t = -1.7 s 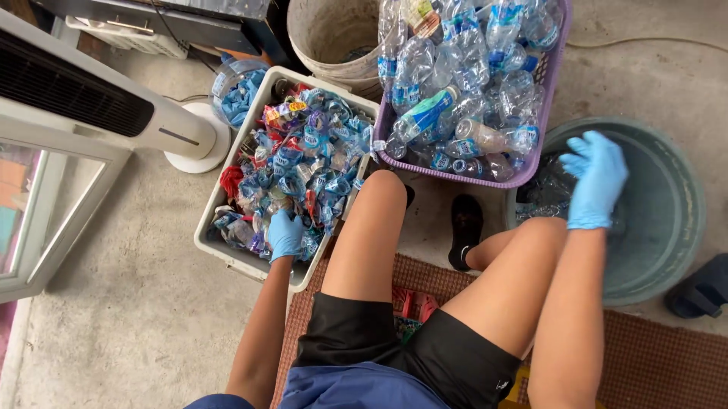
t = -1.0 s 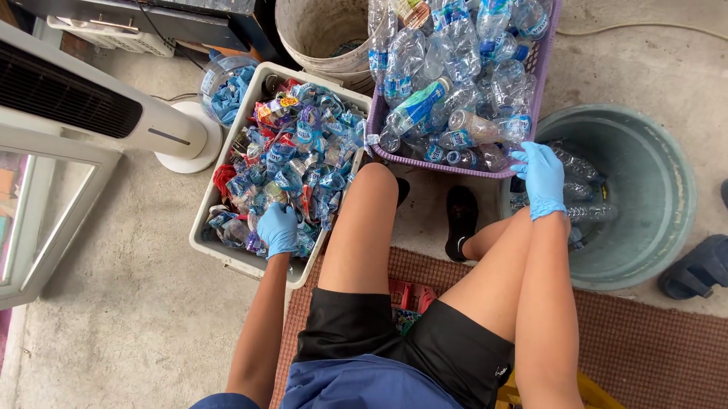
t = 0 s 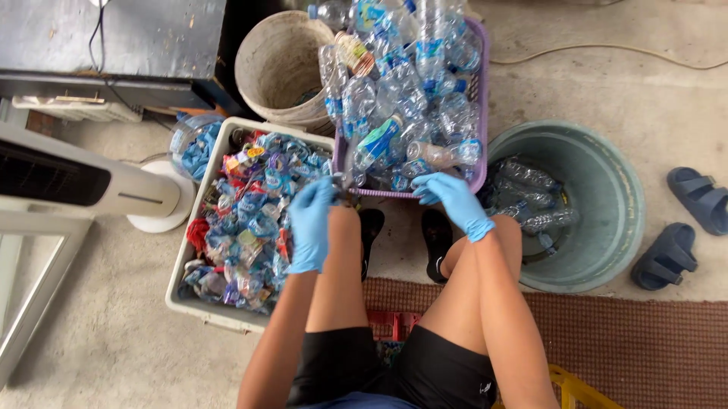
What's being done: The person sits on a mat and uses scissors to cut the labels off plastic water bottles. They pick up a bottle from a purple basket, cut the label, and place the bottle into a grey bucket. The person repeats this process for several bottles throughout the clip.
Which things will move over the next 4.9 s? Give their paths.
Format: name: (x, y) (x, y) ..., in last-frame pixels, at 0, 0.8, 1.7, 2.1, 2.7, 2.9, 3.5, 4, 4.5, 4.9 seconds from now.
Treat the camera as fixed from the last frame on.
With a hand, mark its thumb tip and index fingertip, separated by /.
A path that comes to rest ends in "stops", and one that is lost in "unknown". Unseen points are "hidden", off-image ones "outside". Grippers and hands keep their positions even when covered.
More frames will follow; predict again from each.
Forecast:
black-handled scissors: (341, 184) (433, 152) (494, 144) (499, 143) (480, 163) (490, 165) (478, 151) (425, 203) (418, 205) (413, 204)
clear plastic water bottle: (414, 134) (414, 134) (418, 135) (445, 117) (411, 161) (419, 176) (421, 190) (400, 163) stops
blue Aqua bottle label: hidden hidden hidden hidden (444, 157) (443, 167) (425, 175) (398, 153) stops
left hand: (334, 182)/(333, 180) (419, 160)/(420, 155) (434, 166)/(434, 149) (443, 142)/(432, 135) (435, 175)/(420, 166) (430, 204)/(418, 186) (423, 205)/(420, 199) (404, 184)/(402, 181) (407, 181)/(402, 176) (408, 182)/(402, 174)
right hand: (430, 180)/(416, 177) (419, 170)/(420, 163) (479, 157)/(486, 156) (472, 156)/(483, 154) (457, 158)/(463, 155) (463, 157)/(469, 151) (455, 160)/(464, 151) (416, 209)/(412, 209) (408, 210)/(405, 218) (404, 210)/(403, 217)

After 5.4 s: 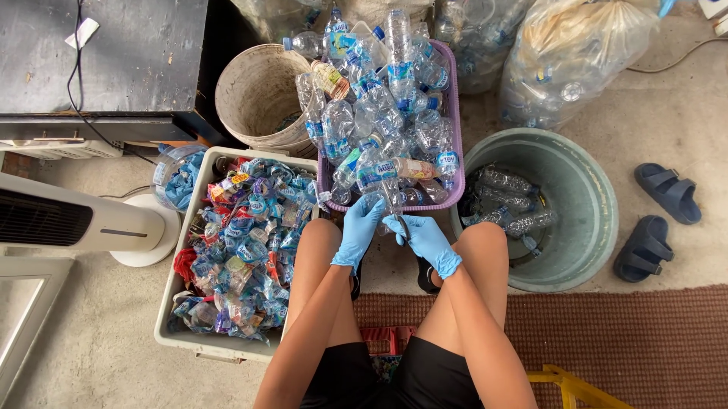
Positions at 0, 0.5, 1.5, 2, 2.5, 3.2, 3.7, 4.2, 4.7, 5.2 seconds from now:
black-handled scissors: (396, 214) (394, 216) (396, 213) (397, 213) (398, 214) (400, 213) (399, 213) (399, 212) (384, 207) (323, 212)
clear plastic water bottle: (379, 181) (378, 179) (382, 181) (383, 180) (384, 181) (388, 185) (388, 187) (389, 187) (372, 181) (239, 226)
blue Aqua bottle label: (377, 173) (375, 171) (381, 173) (382, 171) (383, 174) (387, 177) (388, 180) (389, 179) (370, 173) (227, 217)
left hand: (387, 201)/(381, 195) (377, 202)/(347, 178) (382, 200)/(352, 170) (382, 201)/(353, 170) (382, 201)/(354, 168) (385, 207)/(360, 173) (387, 207)/(361, 173) (388, 206)/(362, 173) (377, 202)/(349, 180) (245, 241)/(194, 230)
right hand: (388, 221)/(388, 225) (386, 226)/(383, 221) (385, 223)/(382, 217) (386, 223)/(381, 225) (388, 220)/(383, 221) (390, 217)/(387, 222) (393, 217)/(391, 224) (391, 219)/(386, 219) (378, 225)/(377, 215) (322, 236)/(316, 219)

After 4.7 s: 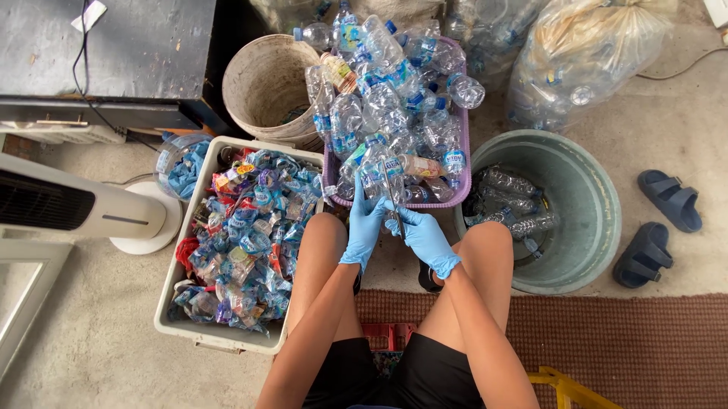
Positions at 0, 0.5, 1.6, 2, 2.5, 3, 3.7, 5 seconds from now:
black-handled scissors: (394, 202) (334, 204) hidden hidden hidden hidden hidden hidden
clear plastic water bottle: (382, 175) (239, 218) (179, 311) (197, 303) (209, 310) (177, 326) (204, 281) (544, 200)
blue Aqua bottle label: (381, 167) (237, 205) (194, 294) (219, 287) (253, 267) (237, 286) hidden (257, 260)
left hand: (387, 197)/(359, 174) (255, 229)/(205, 217) (209, 311)/(171, 306) (231, 311)/(207, 289) (217, 339)/(213, 324) (204, 337)/(197, 331) (236, 283)/(231, 275) (278, 274)/(276, 277)
right hand: (388, 219)/(386, 209) (333, 228)/(326, 210) (250, 265)/(256, 267) (214, 291)/(227, 289) (241, 252)/(246, 255) (226, 279)/(240, 281) (236, 250)/(240, 248) (550, 209)/(542, 220)

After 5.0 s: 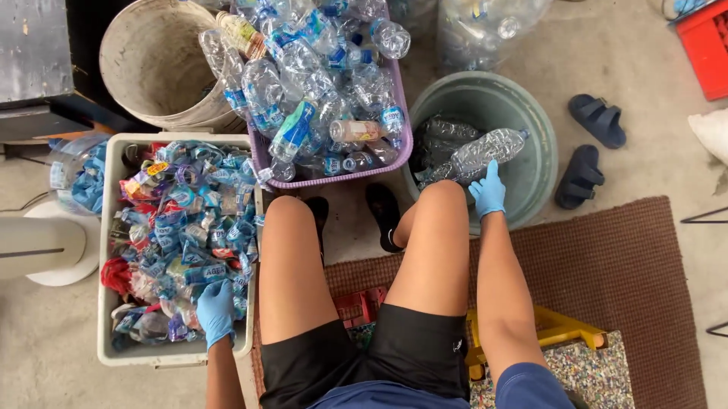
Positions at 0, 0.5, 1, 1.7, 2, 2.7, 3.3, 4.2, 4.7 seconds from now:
black-handled scissors: hidden hidden hidden hidden hidden (185, 289) (174, 284) (167, 245) (307, 166)
clear plastic water bottle: (483, 155) (464, 161) stops
left hand: (227, 283)/(227, 285) (235, 275)/(231, 278) (235, 272)/(212, 281) (212, 282)/(213, 288) (214, 309)/(222, 304) (198, 297)/(194, 289) (177, 303)/(146, 306) (179, 268)/(173, 261) (305, 188)/(303, 174)
right hand: (491, 160)/(486, 170) (482, 139)/(474, 145) (462, 120)/(458, 119) (446, 125)/(440, 130) (394, 141)/(387, 136) (175, 303)/(199, 293) (185, 282)/(200, 286) (193, 250)/(192, 255) (299, 191)/(299, 171)

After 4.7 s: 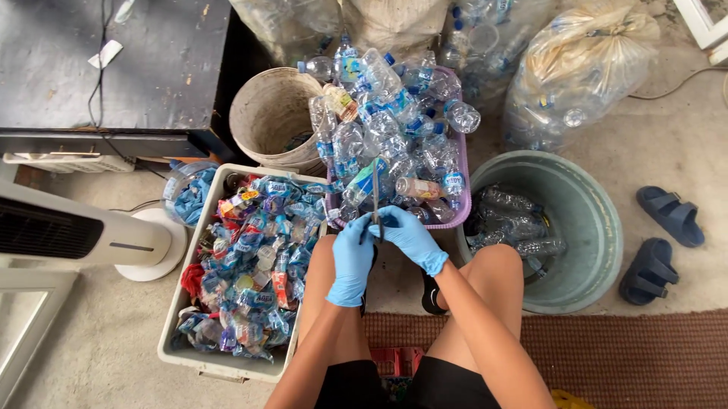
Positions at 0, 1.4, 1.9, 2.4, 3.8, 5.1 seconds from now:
black-handled scissors: (377, 210) (424, 189) (425, 201) (423, 233) (410, 235) (412, 232)
clear bottle with blue cap and label: (384, 133) (375, 126) (386, 166) (390, 209) stops
left hand: (371, 229)/(371, 217) (389, 123)/(369, 135) (404, 164)/(387, 169) (401, 210)/(390, 204) (401, 215)/(389, 207) (387, 204)/(375, 200)
right hand: (367, 230)/(370, 213) (415, 206)/(415, 200) (418, 210)/(419, 204) (418, 244)/(413, 232) (403, 246)/(402, 238) (406, 242)/(408, 242)

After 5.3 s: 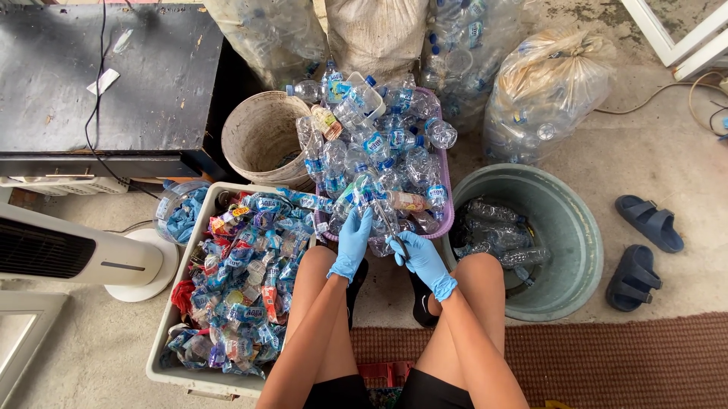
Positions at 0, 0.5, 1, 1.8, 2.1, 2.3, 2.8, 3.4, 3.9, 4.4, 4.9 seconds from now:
black-handled scissors: (394, 234) (393, 236) (394, 235) (396, 235) (396, 234) (396, 234) (398, 235) (399, 235) (400, 233) (397, 230) (410, 209)
left hand: (371, 209)/(356, 206) (370, 210)/(357, 206) (370, 215)/(364, 209) (374, 215)/(369, 210) (376, 217)/(370, 213) (376, 217)/(371, 214) (376, 217)/(370, 214) (377, 219)/(371, 215) (385, 221)/(375, 218) (386, 223)/(374, 218) (375, 215)/(359, 211)
right hand: (390, 244)/(392, 245) (388, 243)/(388, 240) (388, 241)/(389, 241) (391, 239)/(393, 244) (392, 238)/(393, 241) (389, 239)/(389, 241) (388, 237)/(389, 239) (392, 237)/(391, 237) (393, 235)/(391, 235) (391, 236)/(390, 230) (403, 227)/(410, 217)

